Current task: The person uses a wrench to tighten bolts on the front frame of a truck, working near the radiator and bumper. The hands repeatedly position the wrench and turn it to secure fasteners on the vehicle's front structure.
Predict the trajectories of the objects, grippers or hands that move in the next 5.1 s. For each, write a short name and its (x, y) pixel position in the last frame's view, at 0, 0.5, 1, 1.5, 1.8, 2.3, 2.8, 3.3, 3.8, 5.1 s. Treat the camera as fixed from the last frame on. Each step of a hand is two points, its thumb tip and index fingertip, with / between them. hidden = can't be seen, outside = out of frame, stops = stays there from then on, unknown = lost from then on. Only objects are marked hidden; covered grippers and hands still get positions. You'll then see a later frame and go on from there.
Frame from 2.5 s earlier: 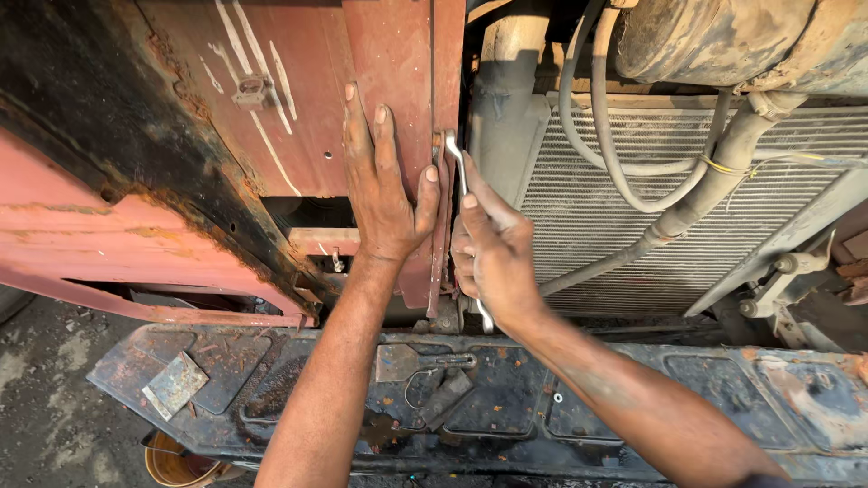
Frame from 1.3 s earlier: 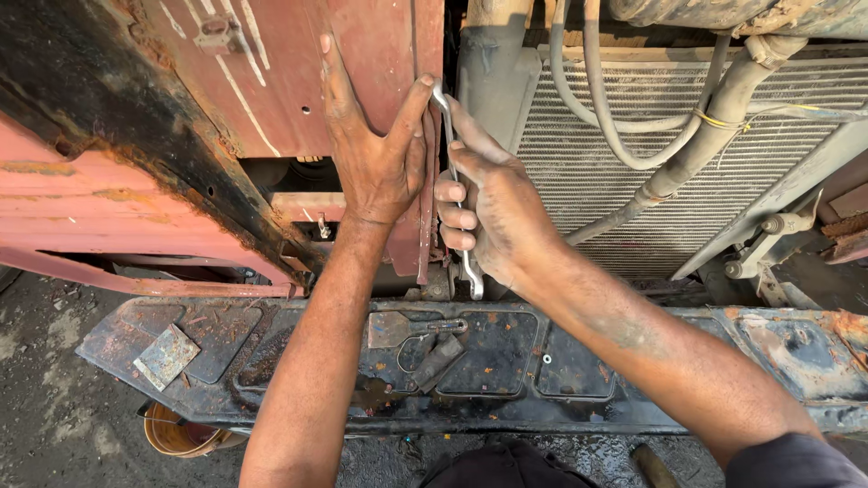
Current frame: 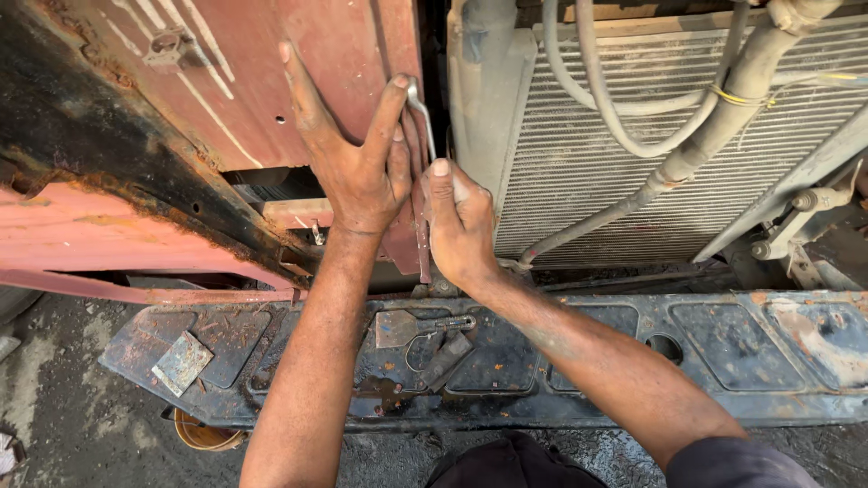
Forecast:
silver ring wrench: (435, 169) (452, 176) (453, 195) (449, 190) (447, 194) (446, 190) (441, 174) (460, 180) (459, 177) (462, 186)
left hand: (396, 120)/(402, 79) (391, 122)/(401, 83) (395, 116)/(403, 78) (391, 118)/(407, 76) (392, 118)/(399, 74) (394, 112)/(373, 75) (397, 115)/(384, 74) (398, 115)/(383, 70) (397, 114)/(381, 68) (396, 120)/(373, 79)
right hand: (441, 166)/(426, 201) (453, 164)/(430, 193) (449, 154)/(440, 182) (442, 144)/(438, 166) (436, 144)/(429, 168) (416, 173)/(424, 181) (437, 170)/(418, 181) (456, 174)/(456, 121) (458, 173)/(437, 197) (468, 163)/(453, 197)

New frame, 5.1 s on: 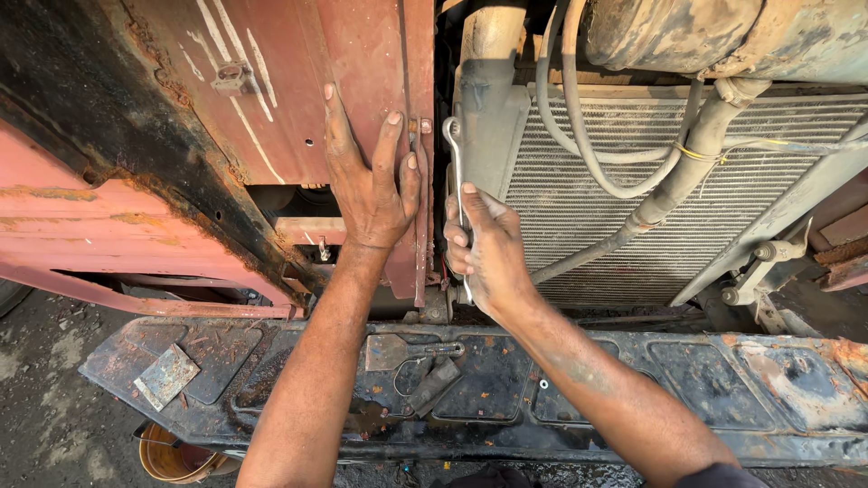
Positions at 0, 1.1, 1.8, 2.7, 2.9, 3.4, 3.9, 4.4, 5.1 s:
silver ring wrench: (461, 209) (451, 214) (449, 213) (444, 214) (444, 218) (445, 211) (445, 207) (442, 207) (449, 198)
left hand: (409, 149)/(394, 114) (408, 149)/(393, 114) (408, 147)/(394, 112) (408, 148)/(393, 113) (409, 147)/(393, 110) (408, 143)/(398, 103) (417, 144)/(424, 122) (421, 146)/(427, 125) (424, 150)/(438, 129)
right hand: (468, 189)/(453, 218) (461, 185)/(447, 218) (452, 176)/(449, 199) (446, 178)/(435, 201) (449, 199)/(432, 216) (440, 204)/(424, 227) (445, 205)/(442, 243) (441, 207)/(434, 242) (451, 198)/(437, 230)

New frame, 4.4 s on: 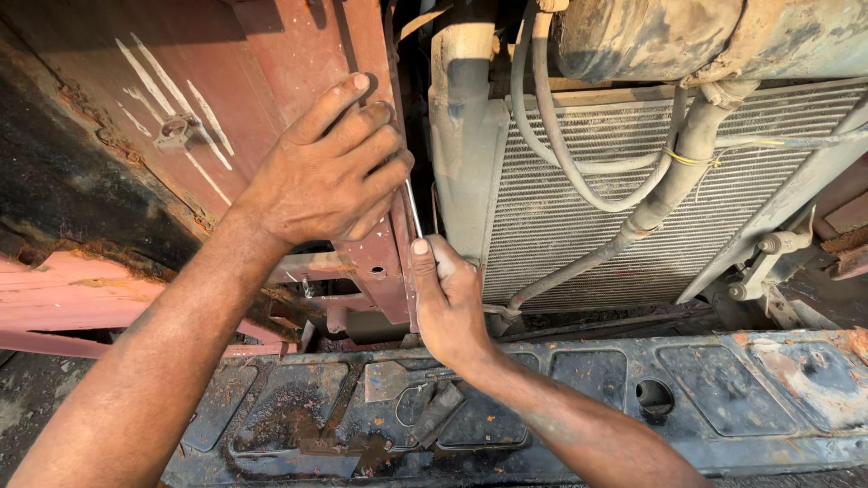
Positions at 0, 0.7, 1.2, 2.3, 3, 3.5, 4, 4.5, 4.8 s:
silver ring wrench: (420, 241) (428, 229) (429, 253) (404, 260) (396, 239) (403, 240) (408, 226) (409, 229) (401, 237)
left hand: (391, 180)/(395, 158) (395, 183)/(406, 161) (399, 172)/(405, 154) (369, 178)/(370, 159) (351, 187)/(359, 171) (346, 198)/(352, 183) (343, 185)/(348, 170) (352, 176)/(358, 163) (340, 178)/(356, 161)
right hand: (419, 242)/(416, 278) (429, 231)/(419, 264) (429, 225)/(424, 257) (403, 232)/(391, 276) (395, 242)/(372, 273) (404, 246)/(389, 266) (416, 234)/(394, 243) (410, 234)/(390, 251) (398, 237)/(383, 259)

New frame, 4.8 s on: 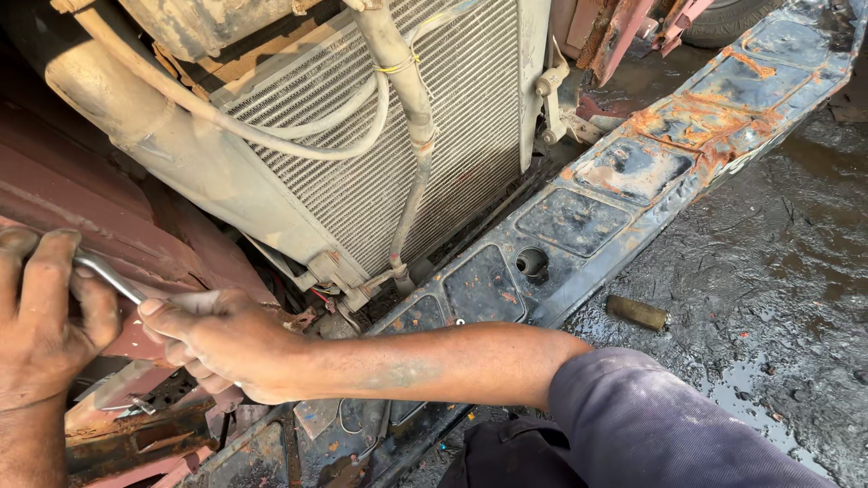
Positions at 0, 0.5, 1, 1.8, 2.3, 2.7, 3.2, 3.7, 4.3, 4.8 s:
silver ring wrench: (155, 306) (153, 324) (156, 307) (167, 291) (174, 281) (170, 283) (178, 282) (191, 266) (194, 298) (176, 306)
left hand: (58, 288)/(59, 261) (63, 272)/(63, 259) (74, 278)/(62, 255) (71, 279)/(28, 223) (203, 439)/(165, 426) (149, 363)/(83, 361) (197, 347)/(152, 353) stops
right hand: (149, 310)/(151, 339) (127, 304)/(136, 344) (138, 301)/(161, 340) (159, 281)/(192, 321) (169, 275)/(194, 314) (159, 273)/(198, 313) (180, 285)/(204, 320) (187, 264)/(220, 286) (178, 275)/(195, 306) (142, 270)/(159, 296)

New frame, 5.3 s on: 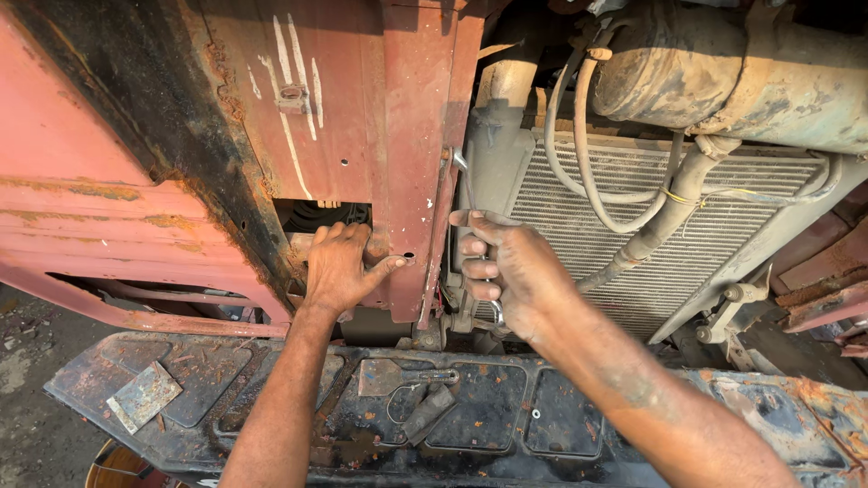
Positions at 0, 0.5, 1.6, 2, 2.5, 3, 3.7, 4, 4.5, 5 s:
silver ring wrench: (477, 233) (478, 225) (465, 208) (470, 215) (469, 231) (469, 234) (499, 220) (498, 221) (498, 221) (471, 224)
right hand: (471, 216)/(451, 222) (467, 224)/(455, 228) (472, 209)/(462, 230) (477, 213)/(462, 244) (474, 220)/(471, 253) (475, 225)/(479, 251) (503, 214)/(468, 210) (535, 199)/(533, 162) (563, 146)/(519, 103) (434, 223)/(389, 164)

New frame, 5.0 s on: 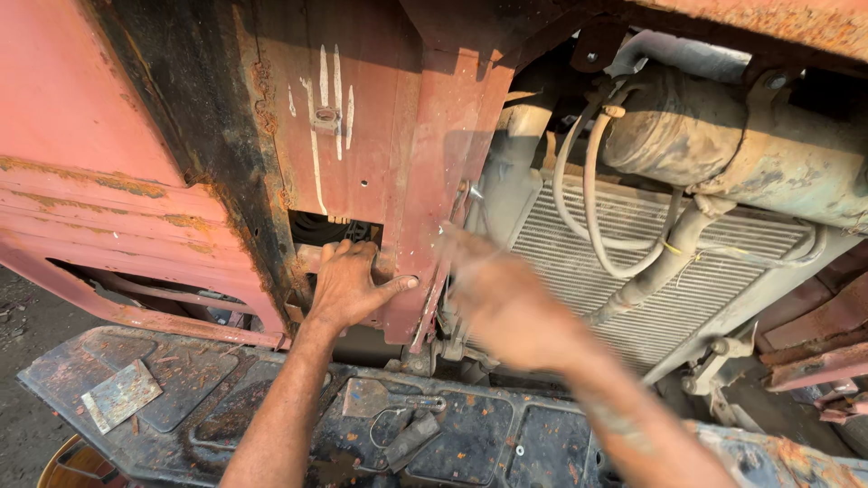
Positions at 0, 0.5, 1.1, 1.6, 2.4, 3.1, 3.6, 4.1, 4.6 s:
silver ring wrench: (486, 258) (498, 270) (478, 255) (470, 243) (487, 266) (480, 246) (472, 236) (473, 248) (504, 275)
left hand: (417, 290)/(375, 263) (413, 288)/(375, 265) (415, 289)/(374, 267) (416, 289)/(380, 257) (415, 292)/(376, 257) (416, 292)/(374, 264) (414, 288)/(378, 258) (452, 251)/(438, 209) (464, 208)/(468, 182)
right hand: (450, 254)/(413, 194) (517, 239)/(591, 107) (480, 257)/(453, 262) (473, 245)/(454, 262) (486, 268)/(463, 295) (483, 242)/(471, 276) (476, 236)/(467, 271) (475, 243)/(465, 278) (488, 315)/(479, 280)

